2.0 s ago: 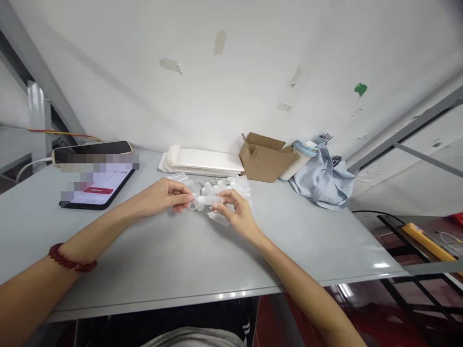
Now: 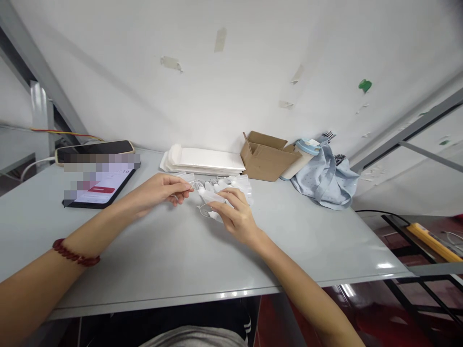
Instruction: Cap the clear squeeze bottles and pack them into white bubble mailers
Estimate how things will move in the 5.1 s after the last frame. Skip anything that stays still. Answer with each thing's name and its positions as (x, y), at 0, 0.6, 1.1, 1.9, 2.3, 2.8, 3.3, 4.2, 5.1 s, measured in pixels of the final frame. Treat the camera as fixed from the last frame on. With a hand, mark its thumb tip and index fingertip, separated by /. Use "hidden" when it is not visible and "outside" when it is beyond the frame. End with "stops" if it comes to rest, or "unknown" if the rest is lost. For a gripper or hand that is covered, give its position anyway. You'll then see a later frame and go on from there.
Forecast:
clear squeeze bottle with white cap: (212, 197) (211, 196) (212, 196) (210, 200) (210, 201) (210, 199) (211, 202) (209, 198) (186, 190)
left hand: (195, 187)/(192, 195) (197, 187)/(194, 195) (195, 187)/(192, 195) (197, 191)/(193, 198) (197, 192)/(194, 200) (198, 188)/(193, 197) (201, 195)/(191, 204) (198, 190)/(194, 199) (177, 190)/(165, 199)
right hand: (219, 205)/(208, 206) (219, 206)/(206, 207) (222, 205)/(207, 208) (225, 206)/(208, 210) (226, 207)/(208, 211) (226, 206)/(209, 209) (225, 209)/(208, 212) (226, 205)/(209, 210) (210, 218)/(219, 214)

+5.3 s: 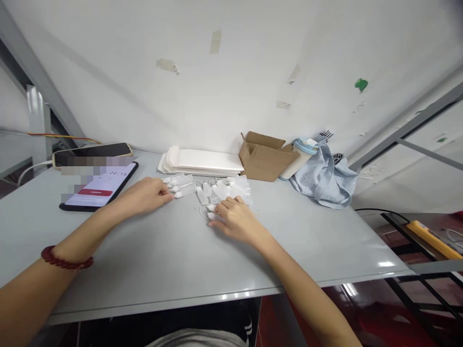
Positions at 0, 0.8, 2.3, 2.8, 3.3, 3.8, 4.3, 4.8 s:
left hand: (176, 198)/(157, 202) (199, 209)/(200, 211) (200, 202)/(198, 209) (201, 203)/(200, 209) (201, 204)/(200, 211) (201, 206)/(200, 212) (203, 211)/(201, 218) (204, 211)/(206, 209)
right hand: (209, 223)/(217, 217) (212, 213)/(209, 210) (216, 208)/(212, 200) (214, 210)/(211, 202) (214, 210)/(210, 202) (214, 212)/(208, 205) (212, 215)/(208, 211) (212, 212)/(209, 207)

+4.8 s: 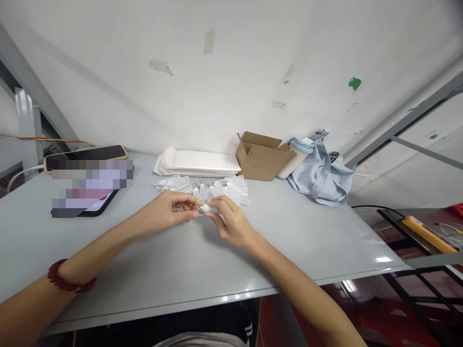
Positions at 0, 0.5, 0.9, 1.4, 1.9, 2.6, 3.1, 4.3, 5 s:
clear squeeze bottle with white cap: (213, 210) (212, 213) (209, 212) (179, 195) hidden hidden hidden hidden hidden
clear squeeze bottle with white cap: hidden hidden hidden hidden hidden (202, 197) (218, 191) (216, 194) (215, 195)
left hand: (201, 213)/(203, 211) (200, 212)/(197, 219) (196, 210)/(191, 217) (167, 188)/(165, 192) (183, 194)/(181, 195) (186, 204)/(194, 203) (193, 201)/(196, 193) (195, 192)/(193, 202) (195, 193)/(193, 203)
right hand: (209, 213)/(206, 209) (208, 217)/(204, 212) (202, 219)/(199, 207) (185, 237)/(189, 204) (185, 234)/(187, 202) (200, 211)/(199, 199) (224, 194)/(221, 187) (221, 196)/(221, 192) (221, 197)/(220, 193)

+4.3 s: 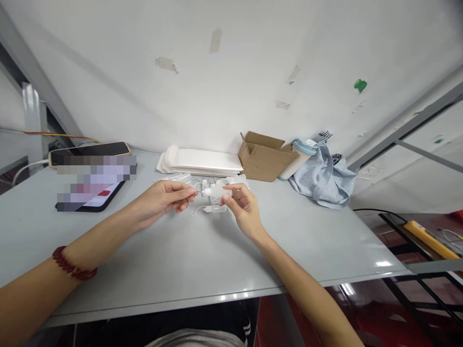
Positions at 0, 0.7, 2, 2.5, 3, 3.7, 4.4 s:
clear squeeze bottle with white cap: (218, 193) (217, 194) (219, 193) (218, 195) (213, 198) (212, 200) (184, 188)
left hand: (197, 190)/(195, 200) (198, 191)/(194, 201) (198, 192)/(195, 202) (198, 193)/(194, 203) (199, 195)/(193, 205) (199, 198)/(192, 207) (172, 186)/(159, 197)
right hand: (223, 195)/(223, 191) (223, 196)/(222, 192) (224, 195)/(224, 192) (223, 195)/(223, 193) (220, 200)/(220, 197) (214, 203)/(216, 198) (215, 212)/(209, 206)

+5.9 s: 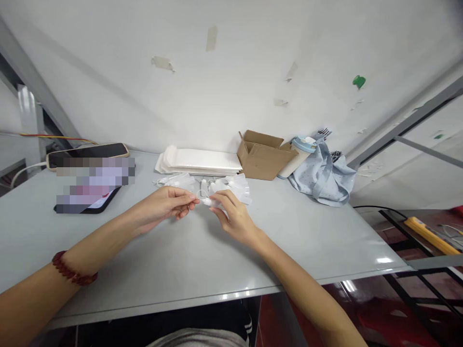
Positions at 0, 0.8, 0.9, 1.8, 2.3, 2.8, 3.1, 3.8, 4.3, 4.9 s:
clear squeeze bottle with white cap: (214, 202) (214, 205) (214, 206) (199, 200) (180, 198) (180, 198) (180, 198) hidden hidden hidden
left hand: (200, 196)/(197, 207) (204, 199)/(196, 214) (204, 200)/(197, 215) (189, 198)/(177, 209) (173, 190)/(153, 201) (176, 186)/(159, 198) (178, 187)/(165, 200) (196, 198)/(194, 204) (200, 194)/(196, 206) (200, 199)/(196, 213)
right hand: (213, 207)/(206, 198) (214, 209)/(205, 201) (213, 210)/(205, 202) (209, 209)/(205, 196) (210, 209)/(209, 198) (214, 205)/(212, 201) (220, 202)/(213, 200) (221, 197)/(219, 191) (221, 200)/(219, 192) (219, 202)/(216, 197)

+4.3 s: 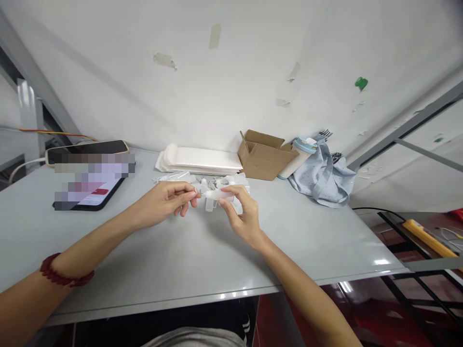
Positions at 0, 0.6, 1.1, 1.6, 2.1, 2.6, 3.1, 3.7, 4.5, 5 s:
clear squeeze bottle with white cap: (219, 195) (217, 200) (211, 203) (201, 202) (192, 202) (192, 202) (192, 202) (192, 202) hidden hidden
clear squeeze bottle with white cap: (209, 204) (209, 204) (208, 202) (208, 201) (213, 199) (216, 196) (215, 197) (215, 198) (210, 203) (210, 205)
left hand: (200, 193)/(196, 205) (200, 198)/(196, 212) (198, 203)/(190, 215) unknown
right hand: (221, 199)/(219, 192) (219, 202)/(216, 196) (211, 206)/(209, 199) (199, 219)/(204, 205) (213, 204)/(210, 203) (218, 199)/(218, 192) (216, 201)/(213, 193) (216, 201)/(213, 195) (212, 209)/(211, 204) (211, 210)/(210, 207)

